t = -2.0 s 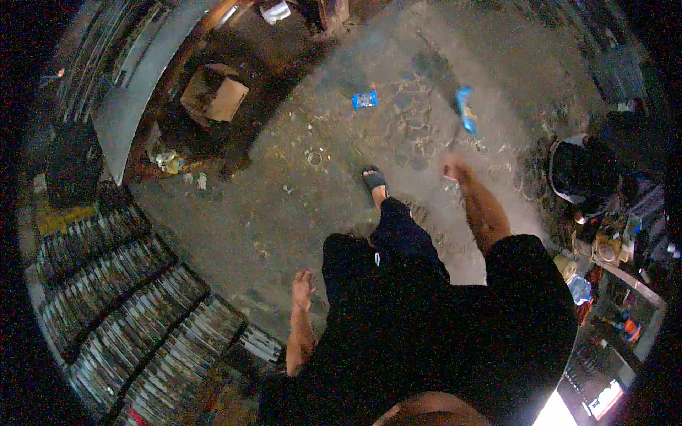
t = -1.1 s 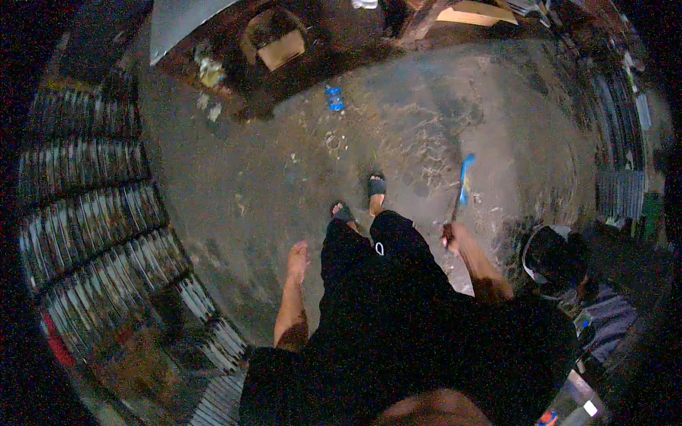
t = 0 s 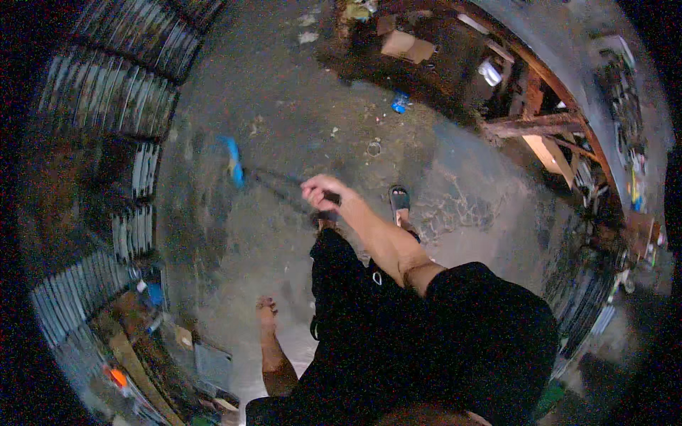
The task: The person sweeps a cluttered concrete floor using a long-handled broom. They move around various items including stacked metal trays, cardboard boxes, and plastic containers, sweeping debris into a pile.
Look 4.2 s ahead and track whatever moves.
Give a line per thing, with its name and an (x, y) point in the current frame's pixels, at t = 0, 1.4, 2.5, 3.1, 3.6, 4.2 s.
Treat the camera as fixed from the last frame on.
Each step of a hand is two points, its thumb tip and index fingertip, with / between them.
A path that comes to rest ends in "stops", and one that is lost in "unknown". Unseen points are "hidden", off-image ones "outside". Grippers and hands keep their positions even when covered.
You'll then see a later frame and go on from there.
long-handled broom with blue head: (279, 179) (490, 201) (446, 226) (478, 147) (371, 90) (321, 78)
left hand: (268, 298)/(271, 296) (439, 333)/(441, 332) (465, 297)/(461, 295) (401, 294)/(399, 290) (358, 284)/(359, 281) (281, 177)/(282, 177)
right hand: (314, 190)/(317, 199) (518, 229)/(512, 221) (482, 227)/(480, 225) (506, 178)/(506, 176) (424, 110)/(434, 116) (409, 94)/(400, 93)

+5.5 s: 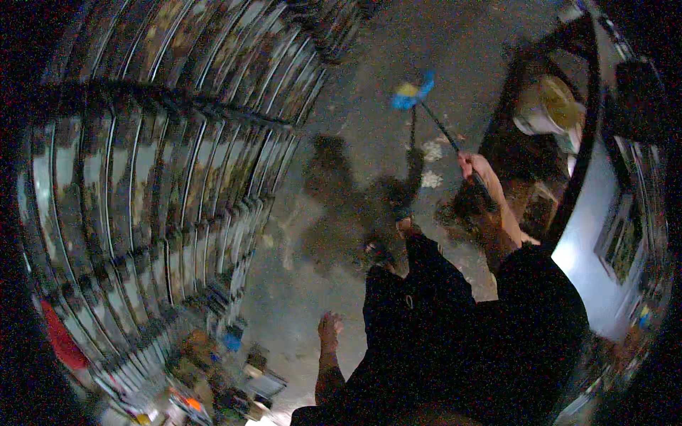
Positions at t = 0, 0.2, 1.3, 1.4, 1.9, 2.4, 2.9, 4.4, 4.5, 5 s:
long-handled broom with blue head: (443, 131) (455, 186) (384, 97) (440, 111) (426, 45) (509, 65) (418, 28) outside outside outside
left hand: (330, 317)/(335, 314) (324, 320)/(330, 319) (277, 171)/(281, 171) (269, 168)/(274, 169) (307, 161)/(313, 164) (280, 120)/(288, 116) (337, 89)/(335, 97) outside outside outside
right hand: (459, 154)/(459, 159) (456, 222)/(455, 219) (402, 133)/(401, 138) (446, 145)/(450, 153) (441, 82)/(439, 87) (526, 94)/(514, 84) (463, 34)/(455, 45) outside outside outside

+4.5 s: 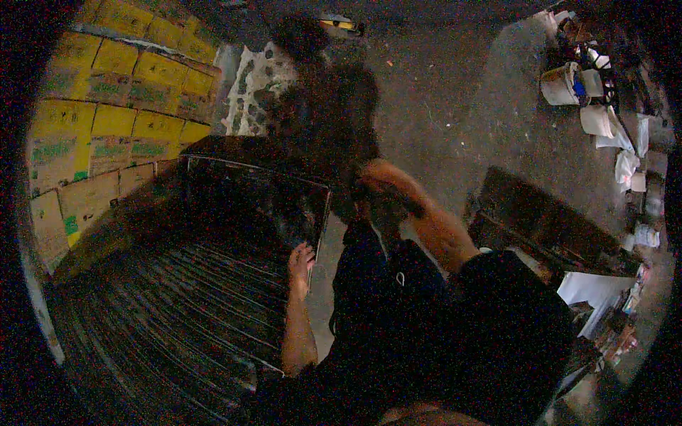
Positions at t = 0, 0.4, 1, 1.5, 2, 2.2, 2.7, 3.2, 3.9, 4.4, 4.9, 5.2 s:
long-handled broom with blue head: (346, 170) (438, 119) (348, 29) outside (425, 44) outside outside (226, 11) (141, 45) (133, 36) (128, 40) (137, 42)
left hand: (302, 256)/(303, 250) (294, 216)/(298, 217) (315, 161)/(318, 161) (305, 75)/(306, 79) (253, 116)/(254, 119) (235, 65)/(237, 69) (216, 60)/(220, 60) (163, 76)/(166, 75) (130, 107)/(133, 106) (114, 133)/(117, 135) (114, 114)/(117, 116) (111, 119)/(115, 121)
right hand: (362, 180)/(371, 186) (450, 155)/(450, 161) (384, 39)/(385, 43) (411, 3)/(412, 5) (417, 57)/(418, 61) (331, 19)/(335, 23) (344, 4)/(343, 7) (224, 23)/(223, 27) (137, 61)/(141, 59) (135, 38)/(135, 39) (129, 46)/(130, 46) (135, 50)/(135, 50)

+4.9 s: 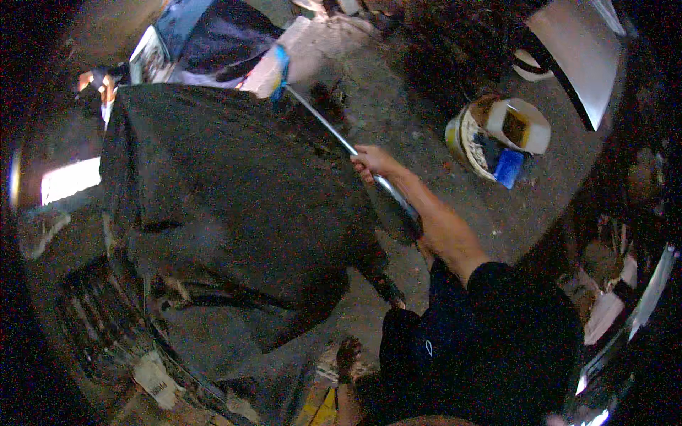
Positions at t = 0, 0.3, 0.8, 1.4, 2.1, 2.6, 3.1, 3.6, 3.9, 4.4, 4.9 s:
long-handled broom with blue head: (328, 126) (441, 181) (454, 196) (432, 261) (484, 335) (419, 331) (474, 361) (519, 312) (566, 290) (567, 284) (584, 213)
left hand: (354, 340)/(353, 334) (359, 355)/(359, 349) (346, 331)/(347, 324) (319, 330)/(321, 324) (346, 328)/(344, 325) (373, 330)/(373, 321) (346, 339)/(343, 334) (371, 314)/(365, 310) (442, 295)/(438, 288) (473, 310)/(475, 311) (517, 274)/(508, 270)
right hand: (351, 157)/(353, 158) (457, 219)/(456, 219) (450, 218)/(449, 234) (429, 293)/(426, 292) (473, 355)/(469, 359) (416, 353)/(414, 351) (458, 377)/(460, 374) (510, 333)/(508, 338) (550, 317)/(547, 323) (559, 312)/(557, 315) (577, 250)/(572, 254)

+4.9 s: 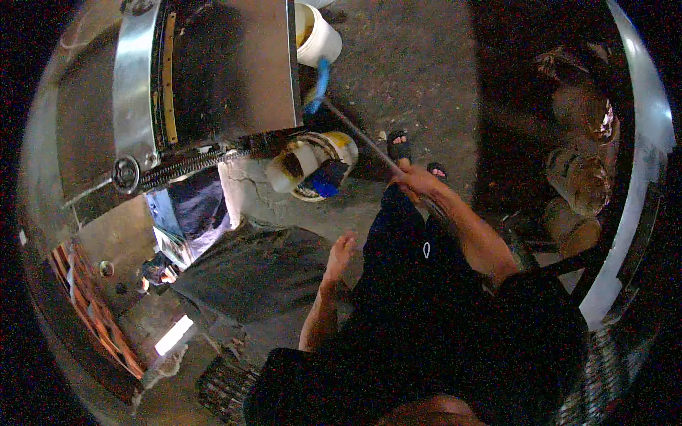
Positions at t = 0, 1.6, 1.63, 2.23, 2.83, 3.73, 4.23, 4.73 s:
long-handled broom with blue head: (364, 140) (503, 127) (508, 127) (305, 71) (216, 50) (205, 84) (242, 94) (281, 69)
left hand: (351, 242)/(351, 239) (363, 204)/(363, 207) (366, 196)/(366, 198) (350, 65)/(366, 65) (245, 47)/(262, 46) (233, 76)/(237, 78) (293, 65)/(300, 68) (342, 47)/(347, 48)
right hand: (394, 176)/(398, 181) (521, 163)/(516, 166) (526, 170)/(521, 171) (480, 147)/(476, 129) (263, 67)/(268, 66) (260, 89)/(266, 85) (322, 73)/(329, 69) (411, 62)/(406, 55)

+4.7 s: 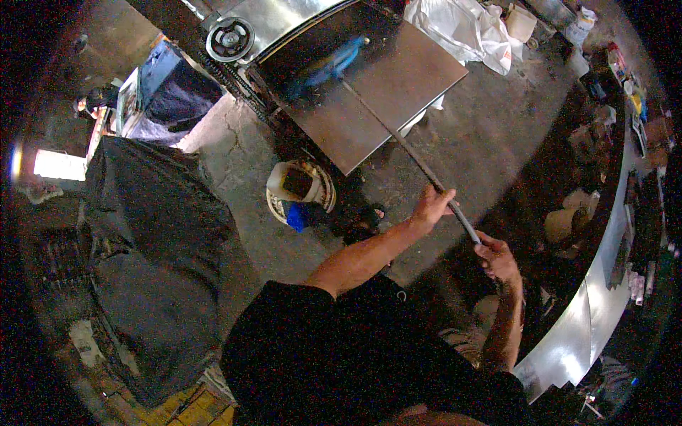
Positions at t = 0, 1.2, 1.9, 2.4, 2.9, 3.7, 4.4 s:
long-handled broom with blue head: (403, 144) (389, 196) (426, 197) (424, 264) (439, 270) (487, 263) (513, 194)
left hand: (445, 182)/(443, 182) (414, 222)/(412, 224) (434, 236)/(432, 244) (425, 274)/(426, 282) (287, 243)/(288, 243) (332, 224)/(334, 233) (363, 168)/(360, 176)
right hand: (472, 239)/(469, 228) (442, 300)/(445, 286) (424, 309)/(427, 300) (409, 332)/(409, 321) (437, 296)/(435, 297) (477, 284)/(477, 286) (510, 211)/(510, 216)

